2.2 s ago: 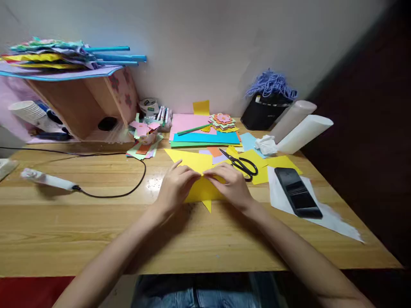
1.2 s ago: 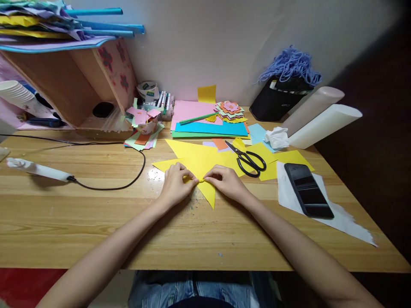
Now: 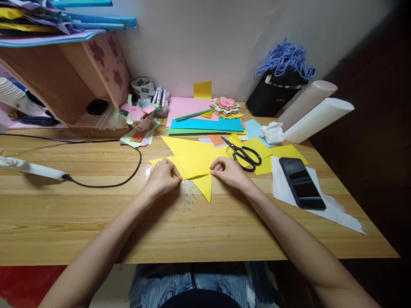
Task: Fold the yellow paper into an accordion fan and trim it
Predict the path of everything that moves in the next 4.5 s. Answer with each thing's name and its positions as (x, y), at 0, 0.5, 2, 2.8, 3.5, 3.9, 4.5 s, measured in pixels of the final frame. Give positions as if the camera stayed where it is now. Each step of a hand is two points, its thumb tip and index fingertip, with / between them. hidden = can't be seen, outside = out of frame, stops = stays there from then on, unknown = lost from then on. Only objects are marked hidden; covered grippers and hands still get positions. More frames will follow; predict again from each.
yellow paper triangle with pleats: (196, 165) (195, 165) (197, 164) (204, 197) (204, 172) (201, 162) (200, 160)
left hand: (180, 177)/(178, 179) (178, 179)/(179, 177) (194, 177)/(193, 176) (200, 177)/(198, 181) (190, 183)/(201, 183) (194, 185)/(203, 187) (195, 185)/(207, 188)
right hand: (212, 172)/(211, 170) (213, 172)/(202, 174) (198, 176)/(197, 177) (207, 178)/(207, 179) (214, 186)/(203, 191) (209, 185)/(206, 189) (210, 181)/(206, 181)

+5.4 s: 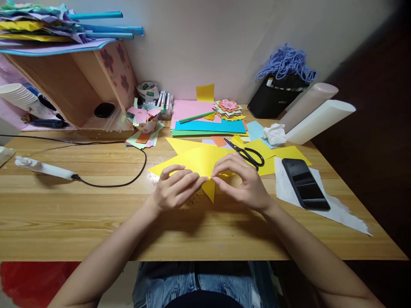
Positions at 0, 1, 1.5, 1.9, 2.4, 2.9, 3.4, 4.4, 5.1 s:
yellow paper triangle with pleats: (205, 163) (203, 188) (200, 187) (203, 185) (207, 185) (207, 186) stops
left hand: (200, 182)/(206, 183) (206, 173)/(203, 173) (198, 168)/(199, 171) (197, 170)/(196, 174) (201, 181)/(202, 171) (200, 185)/(203, 172) (199, 182)/(199, 171) (194, 166)/(191, 173) (201, 169)/(197, 172)
right hand: (215, 178)/(214, 177) (208, 169)/(209, 172) (204, 168)/(205, 169) (205, 169)/(205, 171) (206, 171)/(207, 175) (207, 172)/(206, 174) (207, 173)/(206, 175) (220, 176)/(214, 169) (210, 172)/(215, 173)

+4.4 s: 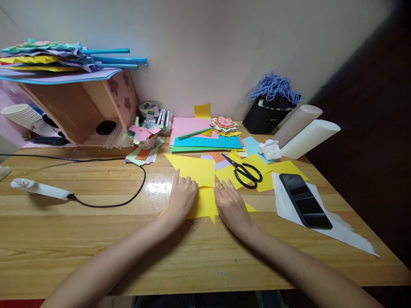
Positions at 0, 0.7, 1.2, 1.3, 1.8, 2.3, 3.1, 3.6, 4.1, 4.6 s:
yellow paper triangle with pleats: (205, 203) (205, 205) (204, 208) (204, 208) (206, 179) (202, 186) (201, 184) (202, 184) (201, 185) (198, 185)
left hand: (194, 184)/(191, 190) (201, 186)/(197, 189) (199, 191)/(198, 192) (200, 191)/(199, 192) (195, 190)/(203, 190) (198, 196)/(194, 196) (189, 194)/(183, 191) (183, 194)/(182, 191) stops
right hand: (220, 194)/(214, 186) (210, 189)/(215, 190) (206, 191)/(204, 190) (206, 191)/(206, 191) (215, 190)/(208, 189) (208, 196)/(208, 198) (213, 193)/(215, 192) (222, 194)/(225, 192) (224, 188)/(222, 189) (208, 197)/(202, 198)

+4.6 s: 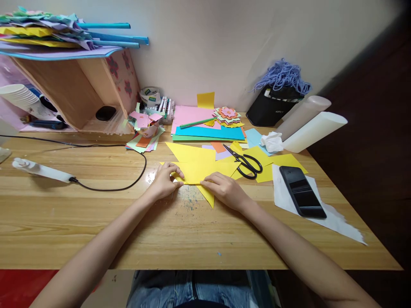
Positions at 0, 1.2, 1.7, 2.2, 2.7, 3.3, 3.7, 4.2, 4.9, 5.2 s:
yellow paper triangle with pleats: (198, 173) (211, 191) (202, 191) (204, 189) (207, 188) (206, 187) (207, 187) (206, 187) (202, 191) (204, 184)
left hand: (182, 182)/(183, 179) (210, 186)/(206, 189) (196, 176)/(200, 179) (193, 183)/(198, 183) (197, 188)/(200, 178) (191, 189)/(196, 176) (189, 188)/(196, 175) (188, 190)/(195, 175) (202, 179)/(199, 178) (201, 174)/(202, 176)
right hand: (208, 185)/(201, 185) (215, 186)/(215, 189) (206, 176)/(206, 179) (206, 176)/(206, 179) (208, 180)/(207, 182) (220, 182)/(214, 185) (226, 183)/(221, 182) (220, 176)/(222, 177) (207, 179)/(203, 178) (211, 178)/(206, 176)

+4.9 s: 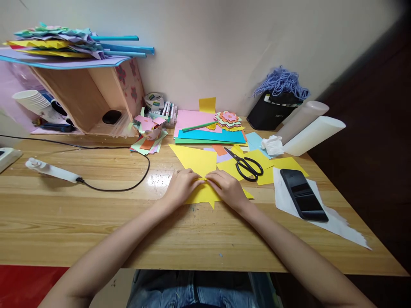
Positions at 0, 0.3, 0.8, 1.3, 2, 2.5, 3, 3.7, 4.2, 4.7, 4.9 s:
yellow paper triangle with pleats: (204, 192) (206, 185) (205, 178) (202, 176) (200, 175) (200, 176) (197, 177) (202, 177) (206, 187) (204, 201) (204, 199)
left hand: (204, 180)/(201, 180) (203, 175)/(204, 177) (203, 182)/(203, 184) (200, 183)/(194, 186) (187, 187)/(179, 187) (180, 190)/(176, 185) (179, 190)/(176, 185) (203, 185)/(201, 181) (204, 182)/(203, 186) (200, 189)/(201, 192) (200, 186)/(201, 189)
right hand: (209, 180)/(205, 180) (213, 179)/(208, 178) (211, 182)/(208, 184) (209, 181)/(209, 181) (216, 179)/(222, 178) (221, 179)/(225, 177) (213, 184)/(206, 184) (206, 183)/(207, 185) (212, 183)/(210, 185) (208, 188)/(206, 189) (208, 188)/(207, 190)

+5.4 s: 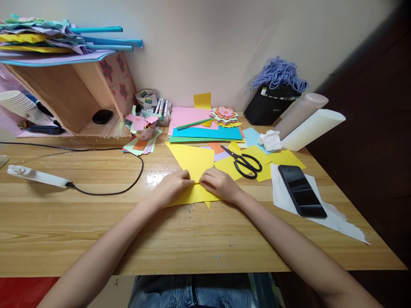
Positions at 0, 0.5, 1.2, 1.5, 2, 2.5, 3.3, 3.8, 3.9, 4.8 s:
yellow paper triangle with pleats: (198, 193) (199, 193) (196, 193) (197, 193) (201, 193) (202, 192) (201, 194) (200, 195) (199, 195) (202, 173)
left hand: (188, 185)/(195, 184) (185, 191)/(189, 189) (175, 195)/(179, 183) (172, 199)/(178, 186) (200, 176)/(191, 181) (196, 185)/(192, 183) (198, 181)/(195, 183) (198, 186)/(194, 185) (196, 187)/(194, 184) (193, 181)/(198, 178)
right hand: (202, 181)/(201, 184) (204, 185)/(203, 187) (215, 185)/(212, 190) (224, 185)/(220, 192) (225, 187)/(219, 191) (215, 179)/(210, 178) (205, 185)/(205, 184) (206, 184)/(206, 186) (206, 184)/(205, 186) (215, 178)/(207, 178)

